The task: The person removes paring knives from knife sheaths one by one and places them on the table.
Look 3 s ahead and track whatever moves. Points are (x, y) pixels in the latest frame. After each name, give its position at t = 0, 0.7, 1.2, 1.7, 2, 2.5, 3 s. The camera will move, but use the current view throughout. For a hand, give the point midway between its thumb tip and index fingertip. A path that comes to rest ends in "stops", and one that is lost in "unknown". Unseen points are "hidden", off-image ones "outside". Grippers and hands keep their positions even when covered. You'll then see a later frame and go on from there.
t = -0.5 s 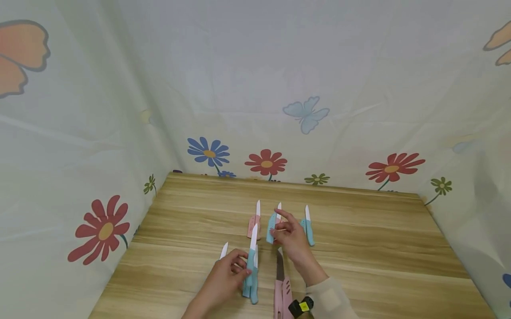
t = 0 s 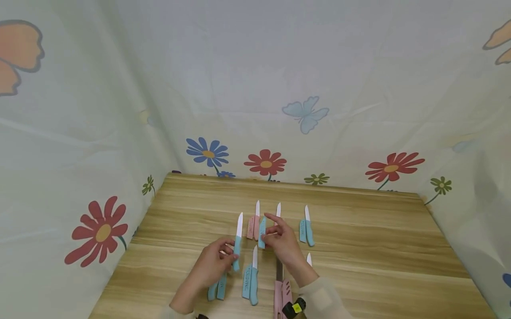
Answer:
blue-handled paring knife: (238, 239) (223, 224) (226, 218) stops
blue knife sheath: (262, 232) (247, 230) (241, 227) (236, 228) (233, 228) stops
left hand: (242, 247) (227, 230) (230, 223) stops
right hand: (267, 223) (251, 227) (245, 227) (241, 226) stops

